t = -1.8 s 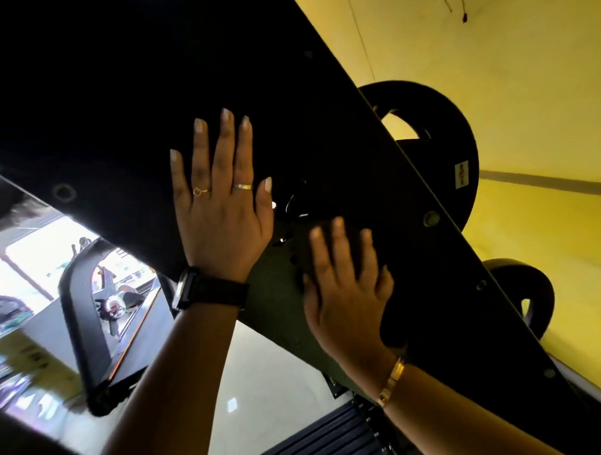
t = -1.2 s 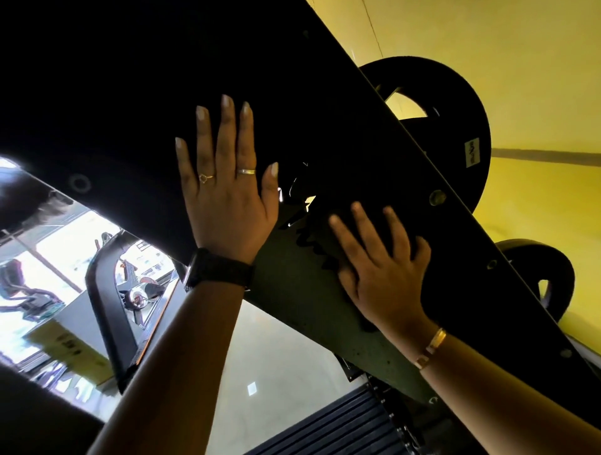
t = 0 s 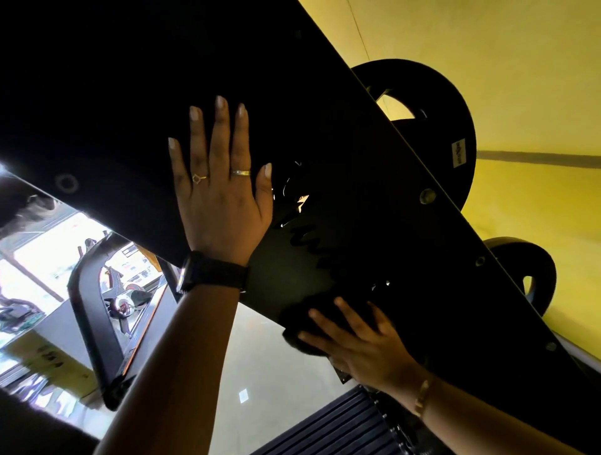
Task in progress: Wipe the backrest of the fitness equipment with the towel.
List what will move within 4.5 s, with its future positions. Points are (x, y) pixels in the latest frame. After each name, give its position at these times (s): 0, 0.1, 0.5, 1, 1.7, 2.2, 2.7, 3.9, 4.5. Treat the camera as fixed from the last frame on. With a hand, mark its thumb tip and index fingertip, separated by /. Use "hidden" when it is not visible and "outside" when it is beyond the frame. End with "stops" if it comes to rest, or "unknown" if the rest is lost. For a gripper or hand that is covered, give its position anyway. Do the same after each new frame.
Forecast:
dark grey towel: (324, 328) (350, 302) (329, 166) (375, 234) (400, 182) (358, 297) (416, 285) (311, 300) (366, 257)
left hand: (262, 155)/(231, 106) (262, 155)/(232, 106) (262, 156)/(232, 106) (262, 156)/(232, 106) (295, 186)/(293, 133) (296, 184)/(295, 132) (296, 184)/(294, 133) (287, 178)/(289, 133) (282, 174)/(265, 123)
right hand: (325, 341)/(300, 321) (343, 318)/(332, 287) (298, 172)/(312, 114) (350, 236)/(363, 193) (372, 184)/(398, 133) (335, 308)/(347, 267) (386, 293)/(395, 253) (310, 327)/(285, 296) (341, 266)/(337, 216)

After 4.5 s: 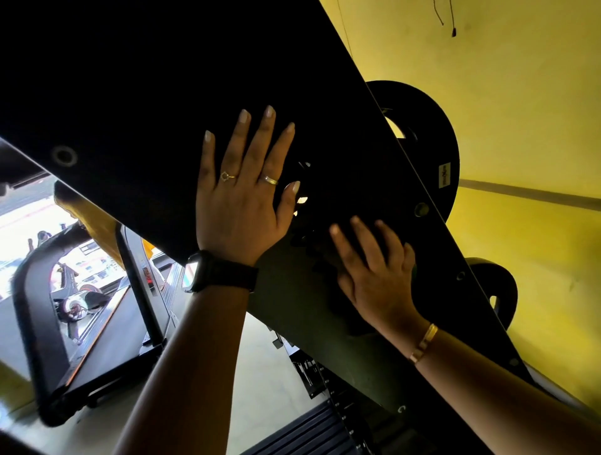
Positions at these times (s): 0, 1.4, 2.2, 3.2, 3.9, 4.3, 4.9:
dark grey towel: (362, 263) (410, 286) (443, 301) (391, 339) (419, 372) (405, 274) (429, 296)
left hand: (291, 173)/(280, 121) (291, 175)/(279, 121) (346, 263)/(342, 225) stops
right hand: (335, 271)/(338, 219) (406, 269)/(435, 244) (444, 286)/(464, 269) (378, 365)/(367, 335) (451, 387)/(399, 372) (388, 280)/(407, 243) (426, 284)/(449, 261)

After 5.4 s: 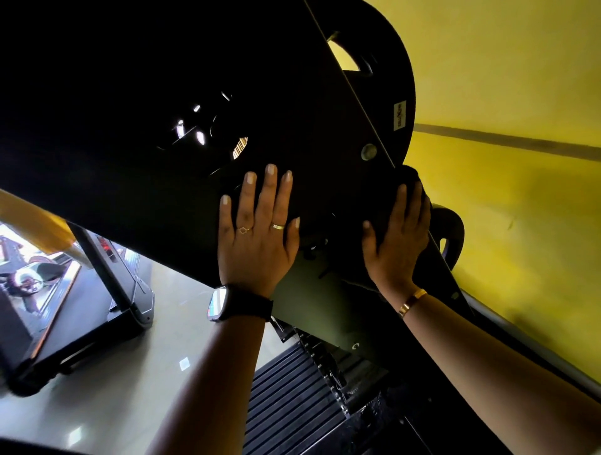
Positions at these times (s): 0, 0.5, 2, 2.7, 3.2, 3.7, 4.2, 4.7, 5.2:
dark grey towel: (387, 220) (397, 253) (352, 311) (406, 242) (417, 266) (409, 235) (377, 319) (369, 350) (339, 326)
left hand: (293, 216)/(282, 177) (292, 216)/(282, 176) (291, 215)/(281, 177) (323, 264)/(323, 232) stops
right hand: (369, 215)/(402, 185) (419, 230)/(448, 229) (338, 312)/(351, 284) (396, 240)/(426, 213) (425, 260)/(451, 246) (406, 228)/(433, 205) (390, 300)/(416, 301) (374, 337)/(401, 326) (348, 306)/(378, 300)

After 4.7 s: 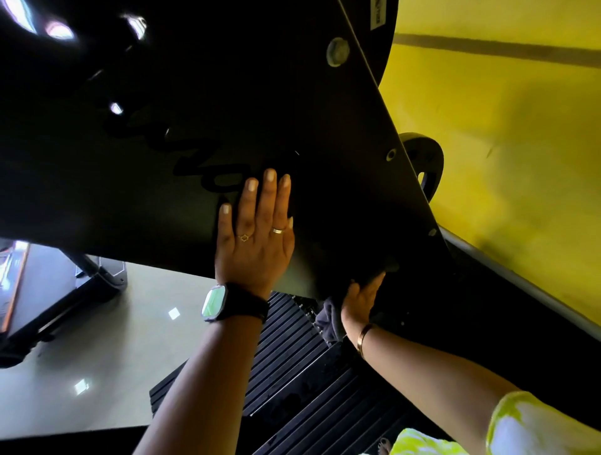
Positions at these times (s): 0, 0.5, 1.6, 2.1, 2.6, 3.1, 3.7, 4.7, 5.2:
dark grey towel: (347, 296) (314, 279) (401, 234) (329, 281) (338, 259) (355, 239) (382, 231) (365, 286) (371, 284)
right hand: (351, 282)/(379, 268) (322, 257)/(355, 247) (407, 220)/(431, 209) (322, 274)/(359, 256) (332, 267)/(359, 238) (346, 255)/(375, 230) (367, 243)/(391, 217) (363, 291)/(362, 275) (366, 288)/(365, 276)

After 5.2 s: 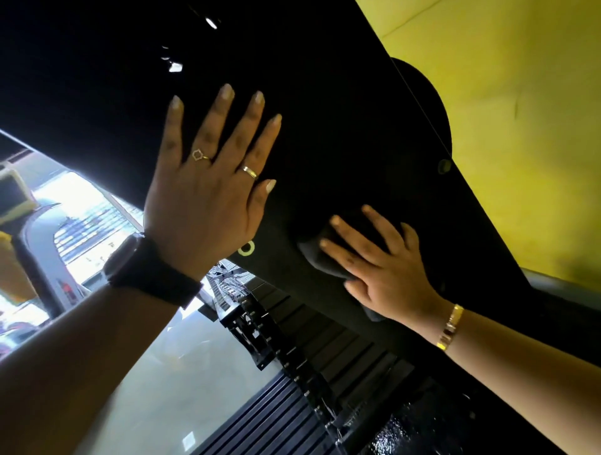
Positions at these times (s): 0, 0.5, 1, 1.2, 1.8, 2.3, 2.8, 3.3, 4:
dark grey towel: (343, 255) (405, 309) (398, 165) (438, 190) (463, 222) (497, 287) (476, 334) (409, 311) (491, 324)
left hand: (268, 170)/(270, 106) (271, 170)/(275, 106) (280, 174)/(275, 104) (294, 176)/(274, 103) (411, 204)/(395, 145) (418, 210)/(412, 161) (421, 210)/(423, 163) (423, 229)/(434, 182) (440, 306)/(451, 272)
right hand: (339, 269)/(324, 232) (395, 315)/(389, 275) (384, 170)/(394, 108) (414, 191)/(432, 141) (454, 216)/(465, 176) (494, 259)/(518, 247) (470, 312)/(501, 313) (399, 329)/(410, 299) (467, 308)/(505, 312)

